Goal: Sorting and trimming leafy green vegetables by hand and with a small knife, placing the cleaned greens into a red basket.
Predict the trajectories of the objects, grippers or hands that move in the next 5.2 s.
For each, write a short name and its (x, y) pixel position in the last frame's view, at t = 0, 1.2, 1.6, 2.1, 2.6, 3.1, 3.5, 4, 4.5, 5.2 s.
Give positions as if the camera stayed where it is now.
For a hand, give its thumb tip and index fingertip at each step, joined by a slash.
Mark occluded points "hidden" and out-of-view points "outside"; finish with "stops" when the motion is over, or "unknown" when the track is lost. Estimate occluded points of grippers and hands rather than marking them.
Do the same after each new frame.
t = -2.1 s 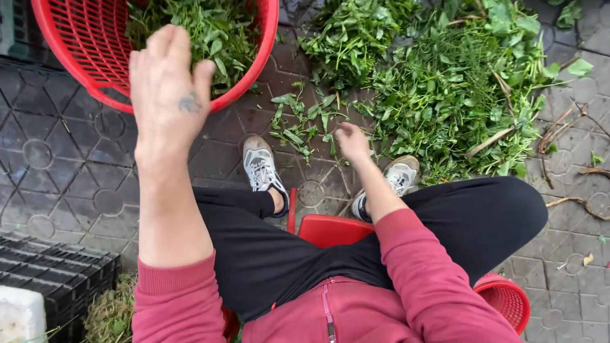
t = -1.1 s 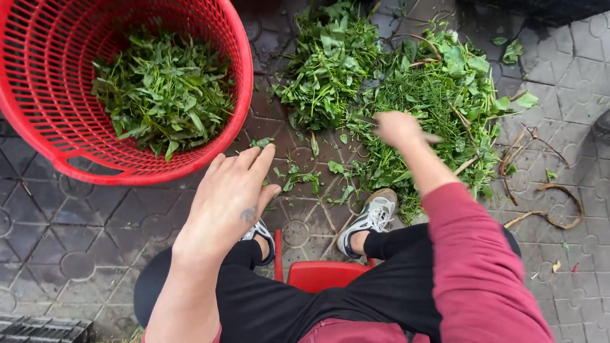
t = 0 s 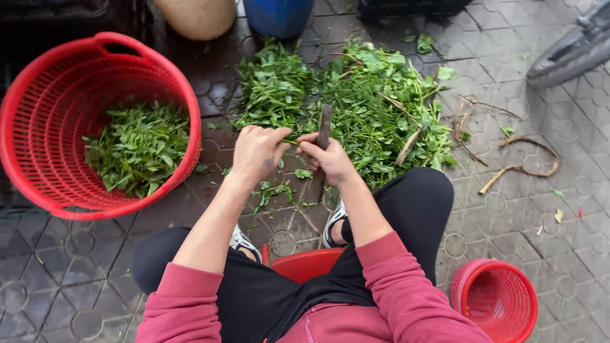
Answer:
small dark knife: (323, 151) (313, 156) (303, 121) (296, 170) (304, 174) (282, 193) (287, 191) (292, 189) (298, 187) (266, 192)
leafy green sprig: hidden hidden (297, 118) (272, 163) (274, 168) (263, 174) hidden hidden hidden hidden
leafy green sprig: hidden hidden hidden hidden hidden hidden hidden (270, 167) (265, 153) (248, 174)
left hand: (288, 146)/(288, 137) (164, 159)/(132, 142) (209, 191)/(197, 160) (228, 184)/(220, 158) (264, 170)/(261, 170) (255, 176)/(251, 182) (158, 147)/(129, 126) (236, 148)/(231, 132) (265, 147)/(264, 142) (241, 173)/(234, 180)
right hand: (301, 143)/(297, 138) (312, 129)/(313, 127) (296, 120)/(296, 118) (286, 177)/(286, 174) (283, 167)/(282, 164) (277, 152)/(272, 154) (299, 170)/(302, 171) (279, 174)/(281, 172) (287, 144)/(278, 146) (258, 149)/(252, 150)

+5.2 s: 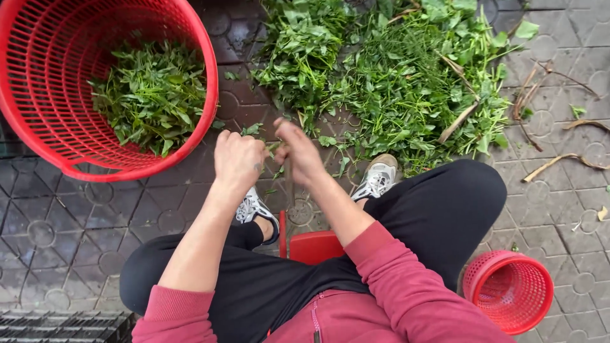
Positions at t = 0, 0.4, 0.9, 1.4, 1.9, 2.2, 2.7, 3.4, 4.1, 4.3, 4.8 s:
small dark knife: (290, 171) (303, 166) (321, 159) (339, 152) (335, 149) (337, 148) (342, 147) (348, 146) (313, 163) (339, 155) (339, 148)
leafy green sprig: hidden hidden (330, 111) (306, 124) (275, 120) hidden hidden hidden hidden hidden hidden
yellow-green stemmed sprig: hidden hidden hidden hidden hidden (307, 131) (295, 128) (318, 124) (295, 135) hidden hidden
left hand: (264, 148)/(255, 155) (180, 136)/(144, 109) (257, 155)/(250, 126) (297, 122)/(290, 121) (257, 120)/(253, 127) (151, 105)/(112, 85) (275, 146)/(271, 145) (308, 136)/(311, 132) (291, 133)/(284, 134) (218, 106)/(217, 110) (222, 145)/(205, 113)
right hand: (284, 123)/(277, 121) (344, 123)/(344, 119) (336, 114)/(337, 110) (332, 118)/(319, 121) (355, 102)/(340, 109) (317, 137)/(319, 137) (306, 130)/(307, 128) (342, 114)/(335, 117) (307, 122)/(305, 121) (351, 109)/(339, 115) (300, 174)/(307, 174)

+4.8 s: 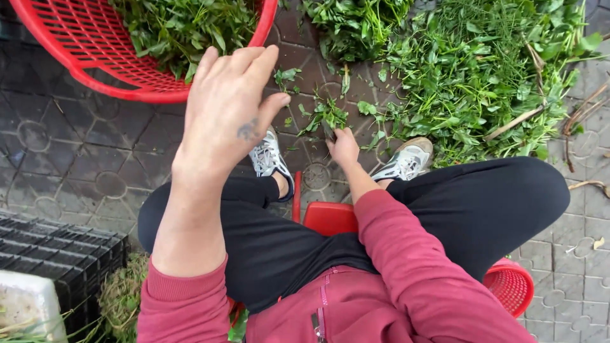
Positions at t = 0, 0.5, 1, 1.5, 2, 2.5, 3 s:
small dark knife: (392, 125) (395, 117) (422, 128) (375, 134) (408, 133) (405, 125) (413, 118)
pale-leaved green sprig: (332, 119) (354, 80) (376, 88) (373, 83) (390, 93) (386, 80) (339, 35)
left hand: (284, 95)/(275, 50) (334, 76)/(329, 63) (354, 99)/(359, 92) (363, 96)/(361, 96) (377, 99)/(381, 96) (378, 92)/(379, 88) (331, 47)/(331, 41)
right hand: (327, 138)/(335, 139) (379, 96)/(378, 90) (403, 100)/(403, 92) (388, 84)/(380, 89) (451, 89)/(432, 96) (424, 84)/(429, 84) (412, 87)/(414, 78)

